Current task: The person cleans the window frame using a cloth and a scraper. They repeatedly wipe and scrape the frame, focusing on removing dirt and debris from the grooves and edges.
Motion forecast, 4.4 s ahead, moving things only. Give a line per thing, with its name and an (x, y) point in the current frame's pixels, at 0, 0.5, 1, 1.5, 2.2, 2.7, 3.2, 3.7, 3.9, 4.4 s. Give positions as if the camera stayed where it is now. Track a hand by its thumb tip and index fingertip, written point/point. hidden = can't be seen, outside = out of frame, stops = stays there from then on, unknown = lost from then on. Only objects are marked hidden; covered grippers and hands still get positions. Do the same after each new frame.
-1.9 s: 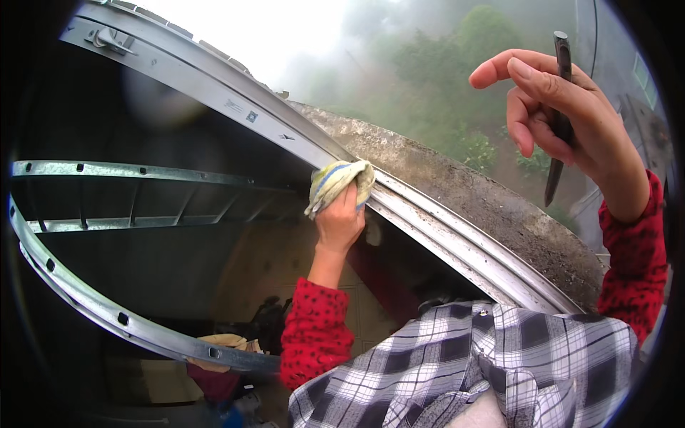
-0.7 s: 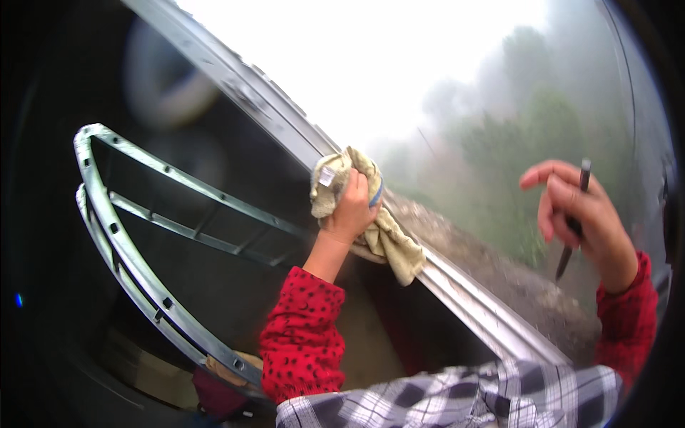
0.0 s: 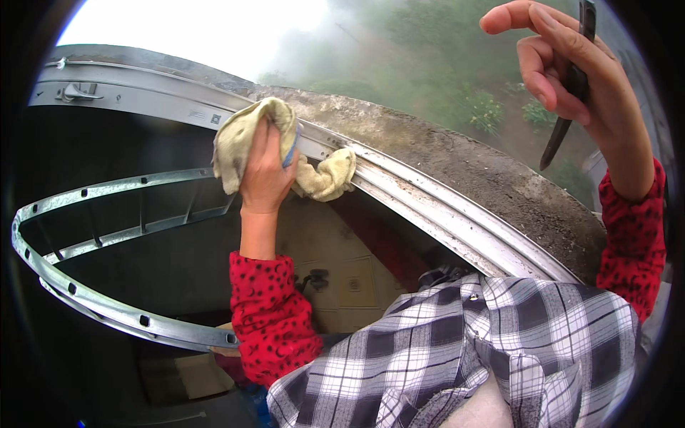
pale yellow striped cloth: (273, 144) (339, 163) (321, 235) (368, 200) (336, 215) (260, 240) (351, 203) (389, 188) (380, 175) (364, 176)
dark metal chisel scraper: (576, 83) (573, 85) (483, 61) (492, 74) (415, 171) (474, 72) (434, 150) (395, 147) (402, 169) (386, 176)
left hand: (295, 143)/(281, 115) (328, 156)/(337, 144) (247, 265)/(252, 209) (301, 215)/(324, 172) (290, 221)/(284, 204) (196, 248)/(188, 240) (390, 278)/(374, 261) (387, 140)/(368, 123) (391, 156)/(376, 142) (378, 150)/(353, 138)
right hand: outside/(490, 24) outside/(498, 22) outside/(440, 53) unknown

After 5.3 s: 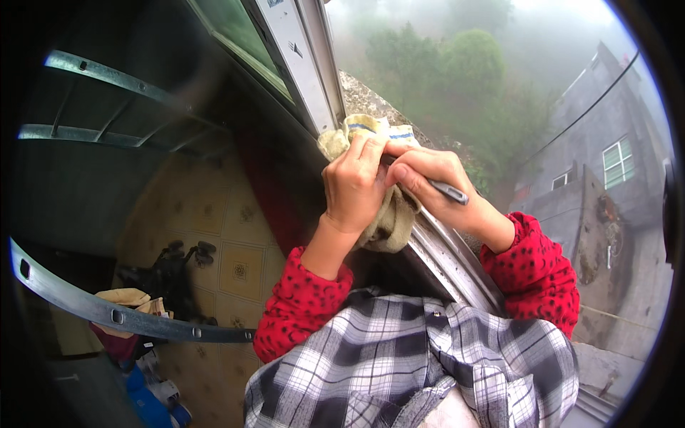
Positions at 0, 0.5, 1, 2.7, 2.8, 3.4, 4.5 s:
pale yellow striped cloth: (383, 180) (385, 183) (390, 191) (390, 205) (389, 206) (415, 188) (383, 176)
dark metal chisel scraper: (417, 177) (430, 202) (422, 155) (422, 200) (417, 204) (435, 251) (370, 105)
left hand: (384, 163)/(386, 142) (401, 179)/(389, 171) (386, 153)/(382, 135) (379, 172)/(380, 156) (377, 173)/(379, 157) (394, 203)/(404, 181) (361, 175)/(376, 155)
right hand: (397, 178)/(397, 182) (416, 204)/(415, 206) (399, 152)/(388, 154) (406, 205)/(405, 200) (400, 207)/(402, 200) (418, 245)/(420, 229) (361, 91)/(353, 103)

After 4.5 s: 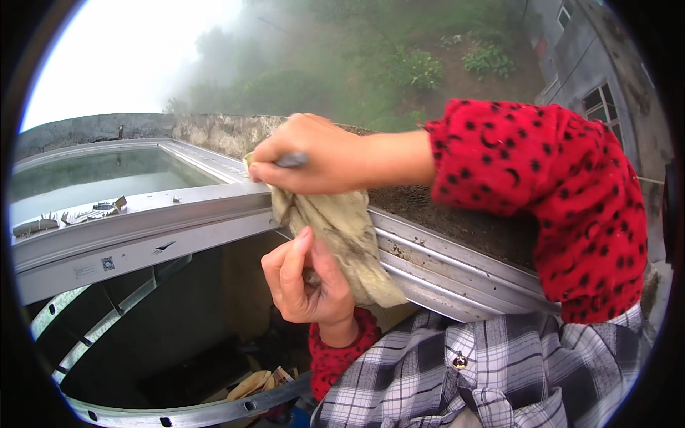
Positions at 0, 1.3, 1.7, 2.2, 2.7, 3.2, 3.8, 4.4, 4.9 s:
pale yellow striped cloth: (334, 223) (327, 234) (343, 229) (333, 242) (334, 247) (348, 212) (344, 214) (344, 197) (371, 213)
dark metal chisel scraper: (276, 163) (379, 148) (446, 241) (381, 200) (348, 173) (361, 224) (300, 262) (298, 256) (319, 292)
left hand: (314, 238)/(303, 227) (250, 198)/(236, 222) (226, 203)/(214, 210) (227, 206)/(209, 193) (227, 195)/(210, 181) (326, 212)/(304, 187) (317, 316)/(309, 301) (302, 313)/(300, 292) (324, 410)/(316, 349)
right hand: (253, 168)/(264, 172) (332, 165)/(371, 188) (413, 250)/(419, 254) (355, 226)/(362, 226) (325, 200)/(352, 205) (336, 243)/(328, 232) (304, 272)/(305, 258) (299, 272)/(291, 261) (314, 310)/(310, 299)

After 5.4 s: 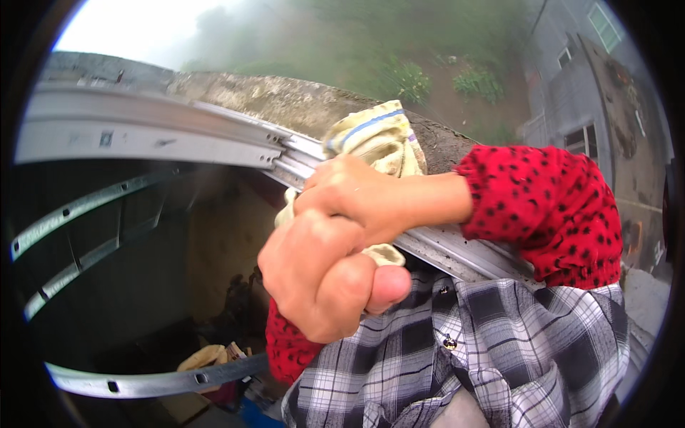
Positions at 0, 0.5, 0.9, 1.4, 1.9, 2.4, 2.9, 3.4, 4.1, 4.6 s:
pale yellow striped cloth: (375, 166) (393, 223) (375, 194) (353, 199) (359, 177) (363, 180) (352, 169) (340, 173) (322, 163) (316, 143)
dark metal chisel scraper: (354, 186) (411, 120) (356, 64) (294, 89) (353, 46) (412, 42) (460, 208) (443, 181) (415, 183) (322, 230)
left hand: (423, 299)/(363, 249) (391, 241)/(354, 219) (345, 224)/(335, 237) (343, 232)/(330, 249) (369, 236)/(336, 234) (343, 219)/(330, 203) (386, 227)/(370, 227) (390, 254)/(380, 265) (400, 214)/(386, 203) (328, 225)/(299, 223)
right hand: (319, 238)/(312, 226) (358, 149)/(416, 153) (304, 62)/(355, 85) (246, 97)/(295, 119) (312, 14)/(368, 37) outside/(449, 16) (432, 205)/(407, 195) (405, 169)/(388, 171) (365, 173)/(353, 171) (305, 199)/(303, 184)

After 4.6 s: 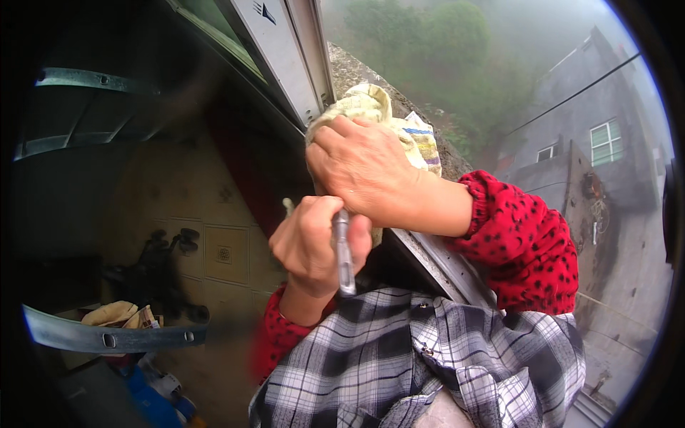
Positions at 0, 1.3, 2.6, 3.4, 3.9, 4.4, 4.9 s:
pale yellow striped cloth: (375, 134) (359, 133) (349, 143) (360, 164) (412, 188) (411, 166) (492, 224)
dark metal chisel scraper: (340, 214) (420, 155) (415, 176) (311, 142) (377, 188) (356, 134) (466, 206)
left hand: (366, 210)/(337, 197) (423, 165)/(428, 144) (435, 181)/(426, 154) (326, 129)/(324, 130) (375, 168)/(382, 178) (366, 118)/(365, 127) (468, 178)/(469, 195)
right hand: (322, 179)/(327, 164) (352, 142)/(351, 141) (348, 164)/(345, 150) (309, 147)/(316, 135) (395, 195)/(400, 188) (338, 135)/(339, 133) (467, 208)/(472, 207)

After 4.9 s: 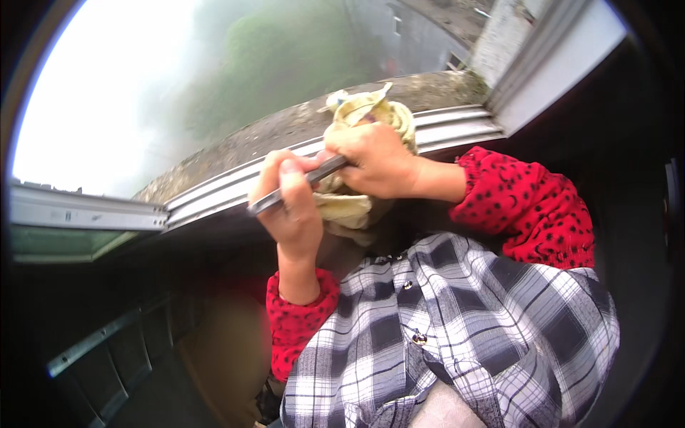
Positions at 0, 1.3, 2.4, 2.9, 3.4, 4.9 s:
pale yellow striped cloth: (364, 155) (304, 178) (228, 224) (223, 225) (314, 200) (496, 156)
dark metal chisel scraper: (323, 171) (490, 123) (147, 155) (170, 168) (197, 174) (489, 57)
left hand: (284, 161)/(308, 167) (208, 177)/(191, 155) (178, 217)/(175, 216) (180, 223)/(107, 194) (77, 187)/(150, 194) (472, 149)/(448, 100)
right hand: (333, 164)/(335, 158) (520, 81)/(485, 131) (118, 175)/(163, 179) (144, 206)/(161, 211) (201, 183)/(210, 181) (466, 51)/(472, 57)

